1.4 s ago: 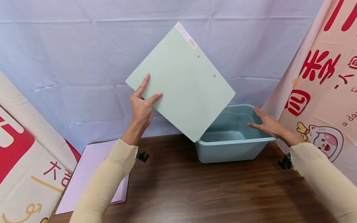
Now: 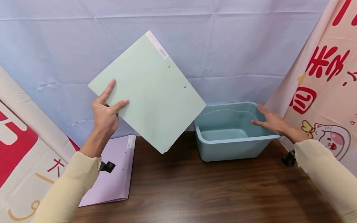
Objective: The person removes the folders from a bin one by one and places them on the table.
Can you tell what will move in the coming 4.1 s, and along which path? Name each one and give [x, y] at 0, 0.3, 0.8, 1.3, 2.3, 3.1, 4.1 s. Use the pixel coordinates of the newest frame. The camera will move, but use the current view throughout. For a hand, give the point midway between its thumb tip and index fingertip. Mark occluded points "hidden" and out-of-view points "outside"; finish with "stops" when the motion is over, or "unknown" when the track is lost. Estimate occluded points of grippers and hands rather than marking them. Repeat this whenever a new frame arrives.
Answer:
mint green folder: [149, 93] [142, 96] [135, 107] [140, 123] [156, 148] [163, 156] [167, 162]
left hand: [126, 90] [119, 93] [113, 98] [121, 107] [142, 124] [151, 132] [155, 139]

